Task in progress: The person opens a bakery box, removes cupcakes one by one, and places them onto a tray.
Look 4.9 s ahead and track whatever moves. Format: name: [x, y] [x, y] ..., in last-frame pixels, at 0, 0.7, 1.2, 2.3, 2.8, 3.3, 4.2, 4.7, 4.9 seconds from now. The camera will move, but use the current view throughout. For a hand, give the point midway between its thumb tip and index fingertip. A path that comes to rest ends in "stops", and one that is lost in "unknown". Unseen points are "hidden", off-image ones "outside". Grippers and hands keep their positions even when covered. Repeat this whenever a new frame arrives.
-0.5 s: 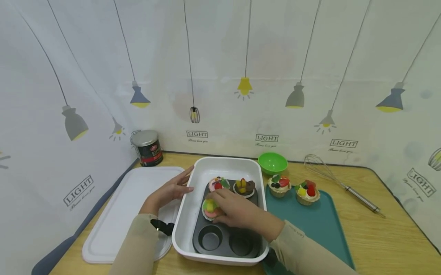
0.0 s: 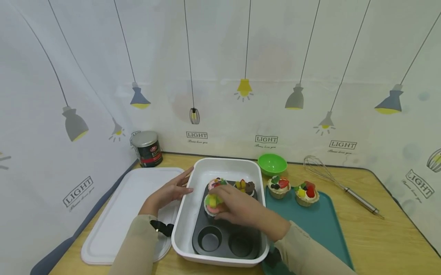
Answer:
cupcake with yellow and orange fruit topping: [216, 203] [232, 197] [238, 201] [283, 189] [291, 191] [284, 199] [282, 202] stops
right hand: [214, 201] [228, 196] [232, 199] [274, 188] [280, 188] [276, 196] [273, 198] stops

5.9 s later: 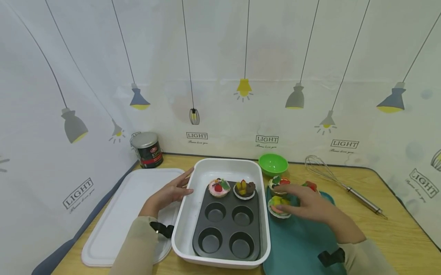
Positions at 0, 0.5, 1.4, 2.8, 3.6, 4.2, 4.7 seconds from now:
right hand: [274, 195] [264, 191] [240, 182] [237, 188] [237, 187] [237, 183] [240, 188]

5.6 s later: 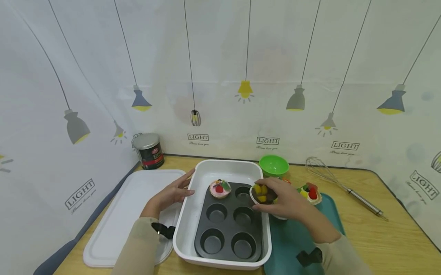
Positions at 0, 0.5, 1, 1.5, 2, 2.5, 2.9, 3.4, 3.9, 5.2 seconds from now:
chocolate cupcake with yellow fruit: [263, 194] [273, 193] [279, 193] [301, 193] [315, 202] [314, 209] [312, 210] [311, 213] [311, 215] hidden
right hand: [253, 192] [260, 191] [267, 191] [288, 190] [302, 197] [301, 205] [300, 206] [299, 209] [299, 209] [234, 181]

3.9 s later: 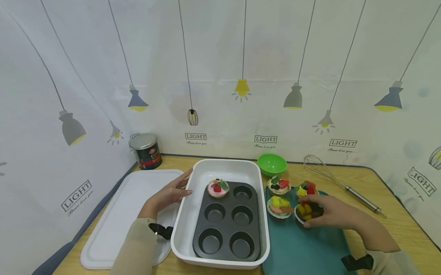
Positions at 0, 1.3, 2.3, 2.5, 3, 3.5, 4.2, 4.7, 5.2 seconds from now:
pink cupcake with strawberry and leaf: [218, 188] [218, 188] [219, 188] [218, 187] [218, 178] [221, 177] [233, 180] [242, 188] [256, 200]
right hand: [297, 208] [232, 181] [218, 186] [218, 184] [216, 175] [220, 174] [231, 177] [240, 185] [253, 196]

